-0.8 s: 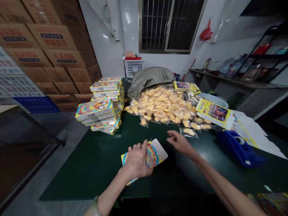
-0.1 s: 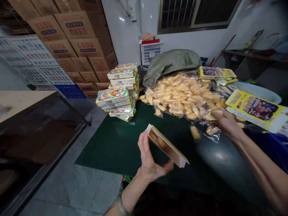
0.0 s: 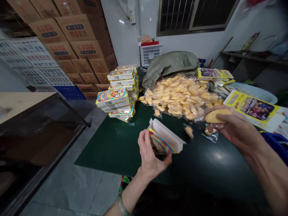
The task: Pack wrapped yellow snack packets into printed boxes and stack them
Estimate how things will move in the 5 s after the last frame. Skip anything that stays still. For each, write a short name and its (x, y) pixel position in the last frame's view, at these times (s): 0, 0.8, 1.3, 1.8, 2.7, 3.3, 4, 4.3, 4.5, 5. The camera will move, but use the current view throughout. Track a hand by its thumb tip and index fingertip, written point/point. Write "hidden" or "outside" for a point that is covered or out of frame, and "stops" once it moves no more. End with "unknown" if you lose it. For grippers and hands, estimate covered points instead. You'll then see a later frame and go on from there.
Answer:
yellow printed snack box: (163, 141) (165, 144) (160, 139) (156, 132) (171, 141) (158, 143) (150, 152) (149, 151) (148, 152) (149, 155)
handful of wrapped yellow snack packets: (217, 116) (170, 132) (161, 131) hidden hidden hidden hidden hidden hidden hidden
wrapped yellow snack packet: (189, 131) (189, 131) (189, 131) (189, 131) (178, 134) hidden hidden hidden hidden hidden
left hand: (166, 151)/(148, 130) (168, 156)/(158, 132) (166, 151)/(151, 131) (158, 146)/(145, 130) (170, 153)/(159, 131) (164, 155)/(146, 137) (137, 144)/(136, 139) (134, 145)/(138, 142) (136, 144)/(137, 137) (136, 155)/(143, 149)
right hand: (213, 115)/(211, 114) (175, 138)/(168, 135) (163, 139)/(162, 130) (152, 149)/(145, 136) (184, 137)/(184, 138) (155, 139)/(157, 143) (166, 156)/(165, 147) (163, 148)/(160, 148) (162, 145)/(159, 141) (165, 152)/(158, 144)

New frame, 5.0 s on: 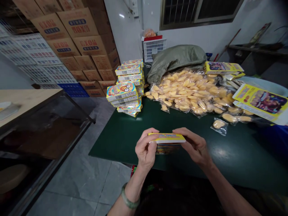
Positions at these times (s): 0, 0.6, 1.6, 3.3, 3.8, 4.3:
yellow printed snack box: (166, 143) (167, 142) (168, 141) hidden (168, 134) (169, 135)
left hand: (153, 142)/(159, 137) (160, 139)/(164, 137) (163, 144)/(165, 138) unknown
right hand: (181, 140)/(173, 132) (181, 140)/(175, 133) (178, 142)/(174, 137) outside (273, 158)/(270, 160) (179, 147)/(184, 124)

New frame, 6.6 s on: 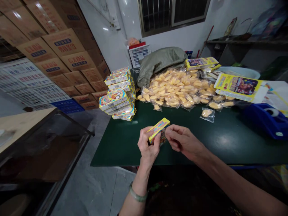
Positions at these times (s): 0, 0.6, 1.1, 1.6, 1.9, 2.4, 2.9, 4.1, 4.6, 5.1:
yellow printed snack box: (159, 130) (162, 131) (161, 131) (159, 128) (158, 129) (153, 136) (111, 94) (115, 89) stops
left hand: (159, 135)/(155, 133) (161, 138)/(164, 130) (161, 137)/(164, 130) (157, 133)/(160, 128) (157, 133)/(160, 127) (147, 137)/(149, 125) (98, 96)/(92, 98) (106, 106)/(104, 108) (105, 107)/(105, 108) (103, 106)/(107, 108)
right hand: (165, 131)/(169, 138) (162, 134)/(168, 142) (162, 136)/(168, 132) (160, 133)/(169, 131) (158, 132)/(168, 132) (164, 145)/(169, 147) (166, 145)/(169, 149) (194, 124)/(196, 128) (132, 116)/(132, 101) (131, 112)/(129, 106)

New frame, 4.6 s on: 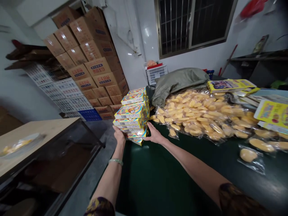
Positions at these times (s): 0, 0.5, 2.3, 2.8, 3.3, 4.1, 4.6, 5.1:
yellow printed snack box: (274, 113) (274, 113) (274, 113) outside outside outside outside outside
left hand: (119, 125)/(119, 127) (118, 125)/(121, 127) (129, 123)/(119, 117) unknown
right hand: (145, 140)/(146, 122) (144, 135)/(143, 128) (134, 119)/(134, 109) (273, 108)/(275, 94) outside (180, 176)/(182, 172) (184, 198)/(190, 194) (174, 189)/(181, 189)

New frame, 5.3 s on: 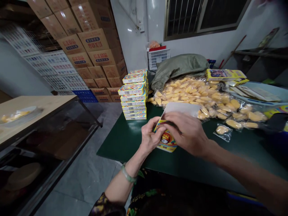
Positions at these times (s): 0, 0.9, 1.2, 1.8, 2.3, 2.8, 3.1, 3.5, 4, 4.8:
yellow printed snack box: (170, 131) (164, 136) (164, 135) (165, 137) (165, 138) (167, 136) (168, 136) (169, 137) (170, 136) hidden
left hand: (166, 125)/(163, 119) (155, 133)/(158, 130) (154, 129)/(152, 123) (157, 135)/(160, 134) (158, 135)/(162, 133) (159, 134)/(162, 133) (160, 135)/(162, 135) (159, 139)/(163, 135) (161, 137)/(161, 133) unknown
right hand: (170, 123)/(166, 122) (179, 138)/(173, 133) (179, 133)/(176, 125) (179, 140)/(173, 134) (178, 138)/(173, 134) (178, 135)/(174, 133) (179, 135)/(175, 133) (180, 140)/(175, 136) (201, 142)/(200, 132) outside

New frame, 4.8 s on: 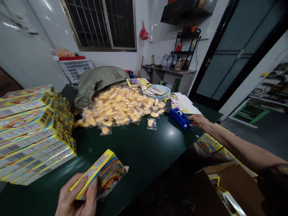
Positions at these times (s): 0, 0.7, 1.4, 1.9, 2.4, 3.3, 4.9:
yellow printed snack box: hidden (102, 178) (97, 184) (96, 191) (96, 181) (93, 170) (103, 165)

